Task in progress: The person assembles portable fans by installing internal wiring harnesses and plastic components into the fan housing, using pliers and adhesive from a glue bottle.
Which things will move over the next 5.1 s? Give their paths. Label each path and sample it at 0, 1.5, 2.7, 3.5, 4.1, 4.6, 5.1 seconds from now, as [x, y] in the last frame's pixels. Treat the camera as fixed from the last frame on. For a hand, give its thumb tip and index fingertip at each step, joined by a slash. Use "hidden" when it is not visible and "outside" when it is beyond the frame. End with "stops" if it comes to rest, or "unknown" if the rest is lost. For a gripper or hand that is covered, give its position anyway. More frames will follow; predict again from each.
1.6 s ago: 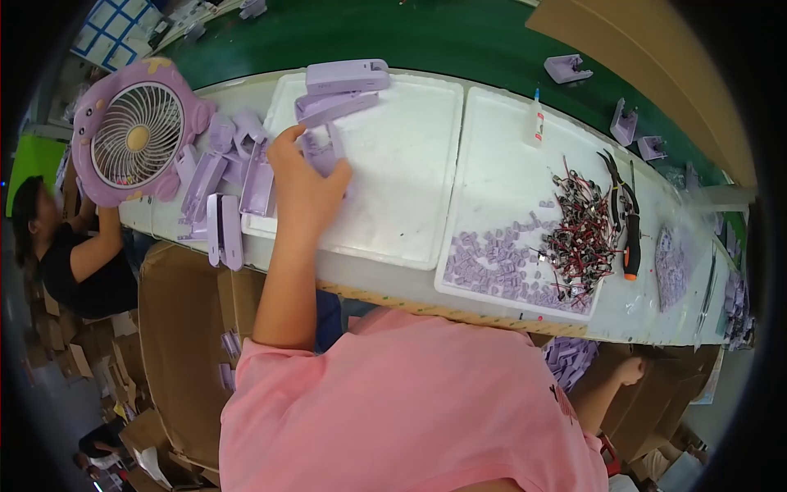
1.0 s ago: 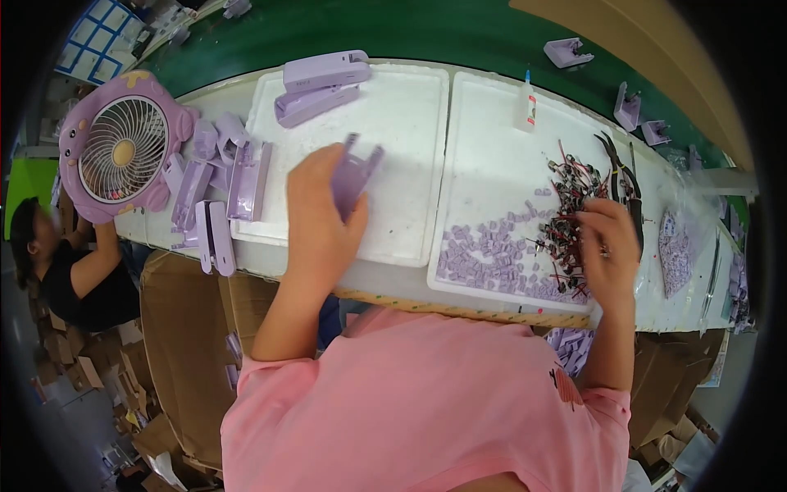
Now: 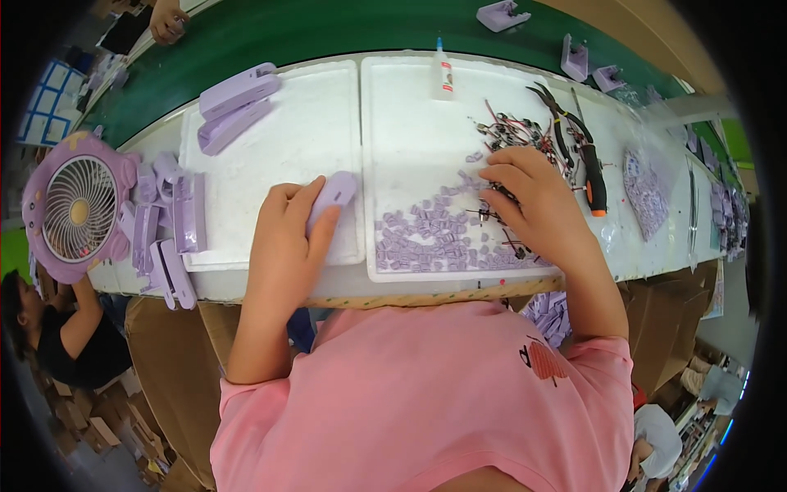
purple fan housing shell: [330, 204] [383, 244] [405, 243] [415, 235] [418, 231] [363, 228] [380, 235]
glue bottle with blue tip: [441, 75] [441, 75] [441, 75] [441, 75] [441, 75] [449, 84] [535, 181]
small purple plastic button: hidden hidden [430, 183] [410, 216] hidden hidden hidden
left hand: [331, 218]/[317, 177] [379, 243]/[386, 199] [414, 266]/[402, 184] [438, 279]/[414, 191] [431, 275]/[408, 180] [343, 223]/[375, 202] [371, 237]/[391, 197]
right hand: [495, 194]/[494, 176] [463, 197]/[461, 184] [444, 189]/[436, 178] [423, 228]/[426, 215] [426, 208]/[434, 194] [460, 90]/[443, 74] [464, 185]/[469, 174]

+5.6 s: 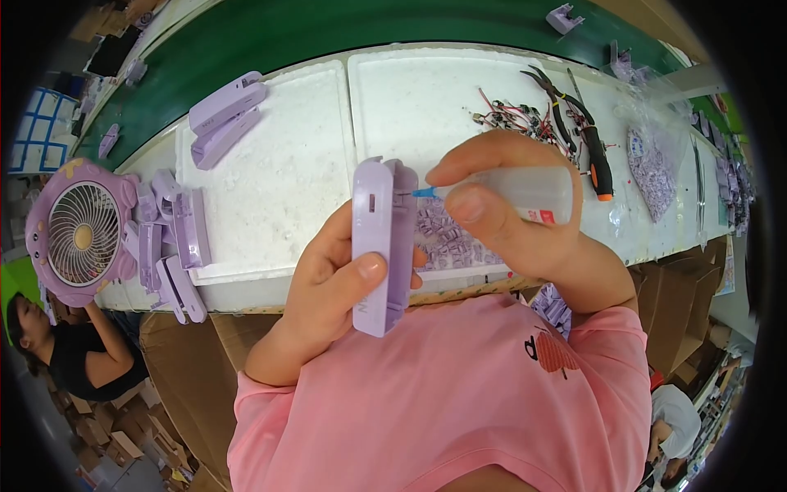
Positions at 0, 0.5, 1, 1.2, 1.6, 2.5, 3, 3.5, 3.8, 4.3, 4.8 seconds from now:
purple fan housing shell: [384, 245] [379, 242] [358, 253] [332, 251] [360, 234] [361, 232] [371, 265] [386, 275] [345, 222] [334, 225] [348, 233]
glue bottle with blue tip: [514, 196] [517, 183] [434, 66] [405, 63] [405, 63] [405, 63] [405, 63] [405, 63] [405, 63] [419, 60] [527, 209]
small purple plastic button: [473, 149] [473, 149] [473, 149] [473, 149] [460, 164] [429, 196] [419, 220] [423, 215] hidden hidden hidden
left hand: [370, 243]/[388, 208] [372, 241]/[386, 201] [288, 254]/[330, 171] [266, 271]/[317, 169] [346, 260]/[378, 190] [336, 251]/[403, 203] [415, 315]/[395, 207] [438, 300]/[408, 205] [360, 249]/[343, 183] [313, 249]/[345, 186] [339, 264]/[358, 188]
right hand: [446, 212]/[433, 182] [449, 189]/[440, 172] [448, 59]/[430, 40] [471, 91]/[458, 75] [472, 155]/[476, 149] [447, 204]/[436, 187] [440, 241]/[445, 229] [442, 222]/[444, 210] [420, 184]/[426, 175] [412, 63]/[401, 45] [455, 239]/[444, 218]

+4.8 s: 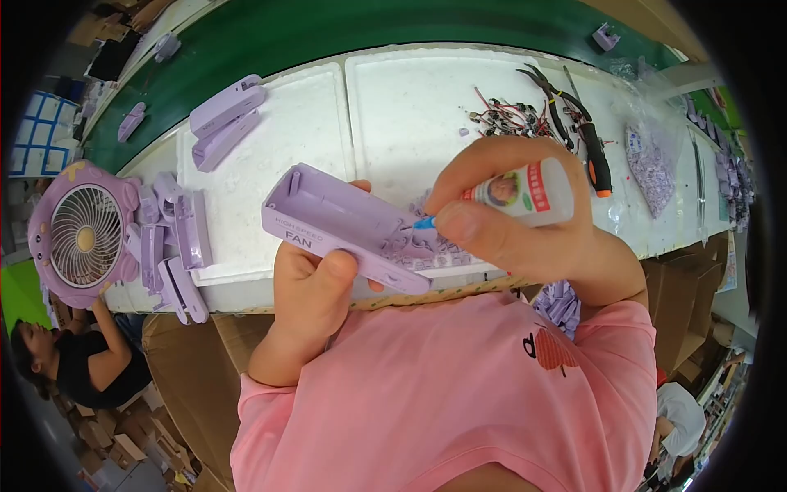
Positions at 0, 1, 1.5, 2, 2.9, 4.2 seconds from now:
purple fan housing shell: [346, 229] [355, 227] [383, 210] [390, 194] [391, 212] [386, 205]
glue bottle with blue tip: [514, 197] [420, 72] [406, 71] stops
red and black wiring harness: hidden hidden hidden [427, 192] [406, 166] [398, 164]
left hand: [336, 257]/[356, 186] [373, 272]/[353, 189] [344, 243]/[362, 195] [411, 227]/[416, 200] [367, 208]/[386, 159] [375, 195]/[393, 159]
right hand: [449, 232]/[439, 212] [445, 87]/[430, 74] [479, 203]/[481, 193] [438, 195]/[437, 184] [429, 172]/[426, 164] [419, 169]/[417, 159]

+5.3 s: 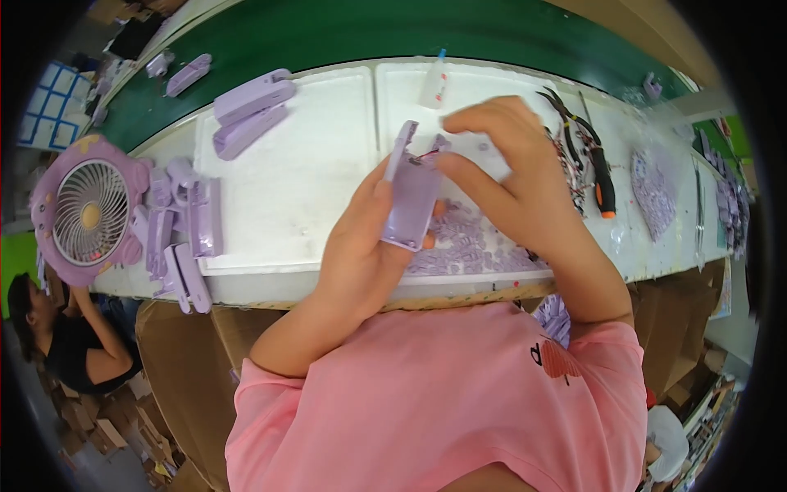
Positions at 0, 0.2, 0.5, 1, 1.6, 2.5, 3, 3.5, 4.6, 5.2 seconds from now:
purple fan housing shell: [413, 192] [405, 180] [470, 58] [518, 37] [530, 44] stops
purple fan housing shell: [255, 96] [255, 96] [255, 96] [263, 104] [293, 123] [385, 207] [405, 225] [407, 228] [420, 228] [403, 236]
purple fan housing shell: [250, 132] [250, 132] [250, 132] [273, 125] [313, 164] [296, 167] stops
small purple plastic button: [483, 146] [483, 146] [483, 146] [483, 146] hidden hidden [448, 165] [448, 175] [438, 199] [436, 191]
red and black wiring harness: [425, 156] [432, 152] [485, 41] hidden hidden hidden hidden hidden hidden hidden
left hand: [377, 180]/[412, 155] [392, 175]/[421, 148] [318, 157]/[269, 80] [279, 129]/[248, 98] [306, 145]/[278, 123] [406, 261]/[374, 162] [432, 279]/[398, 166] [433, 284]/[398, 168] [445, 279]/[411, 190] [434, 284]/[385, 189]
right hand: [448, 162]/[457, 131] [421, 249]/[420, 216] [477, 104]/[484, 95] [496, 82]/[498, 71] [492, 148]/[495, 147] [480, 147]/[484, 147] [464, 176]/[455, 165] [459, 186]/[460, 166] [445, 209]/[453, 190] [445, 201]/[453, 189]

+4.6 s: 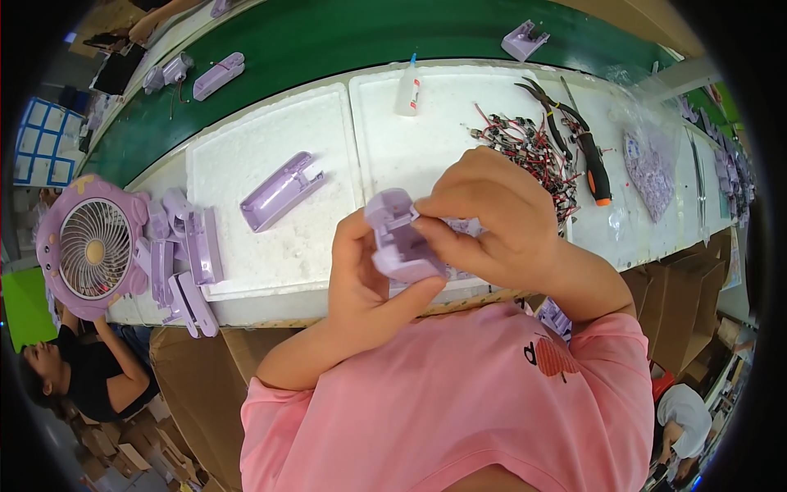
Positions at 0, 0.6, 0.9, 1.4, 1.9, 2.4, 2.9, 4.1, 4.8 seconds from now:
purple fan housing shell: [403, 240] [386, 251] [382, 252] [384, 257] [386, 262] [383, 254] [397, 246] [402, 253] [400, 253]
left hand: [434, 288]/[390, 204] [422, 295]/[362, 208] [421, 298]/[360, 211] [418, 299]/[359, 214] [425, 304]/[366, 223] [421, 299]/[353, 214] [431, 289]/[374, 218] [433, 280]/[391, 224] [431, 269]/[391, 216]
right hand: [424, 220]/[426, 202] [424, 211]/[427, 200] [420, 212]/[429, 200] [420, 217]/[429, 205] [416, 228]/[434, 217] [418, 216]/[428, 205] [422, 214]/[419, 200] [409, 238]/[412, 213] [411, 236]/[417, 219]

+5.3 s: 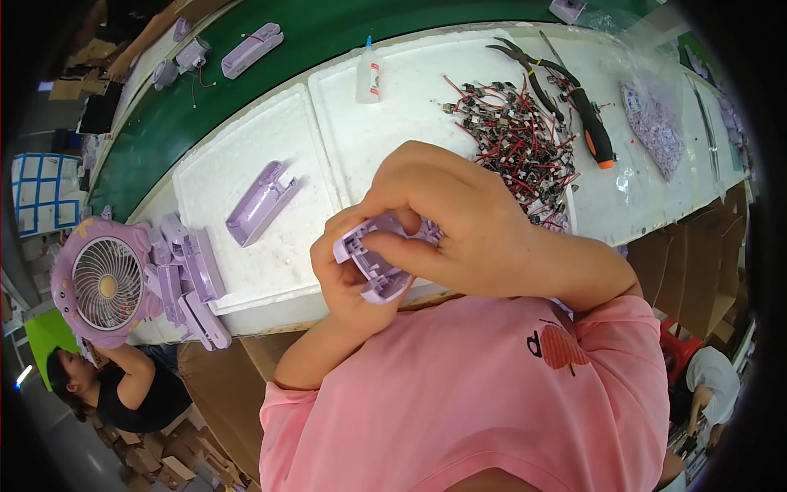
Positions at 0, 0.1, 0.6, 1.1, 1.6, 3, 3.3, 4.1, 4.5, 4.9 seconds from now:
purple fan housing shell: [375, 260] [373, 259] [374, 260] [384, 226] [397, 239] [376, 248] [379, 257] [374, 266] stops
black and yellow pliers: [530, 65] [530, 65] [530, 65] [530, 65] [530, 65] [468, 204] [451, 224] [441, 228] [436, 233] [434, 229]
left hand: [420, 265]/[352, 215] [419, 265]/[353, 214] [419, 262]/[357, 215] [413, 254]/[363, 191] [408, 280]/[391, 193] [414, 285]/[348, 209] [423, 289]/[355, 217] [425, 288]/[347, 218] [425, 286]/[331, 219] [424, 283]/[332, 211]
right hand: [384, 232]/[374, 213] [386, 234]/[369, 214] [387, 233]/[371, 213] [385, 206]/[382, 182] [458, 210]/[461, 201] [503, 266]/[514, 233] [497, 274]/[501, 248] [498, 272]/[504, 253] [493, 269]/[441, 200] [489, 268]/[446, 204]

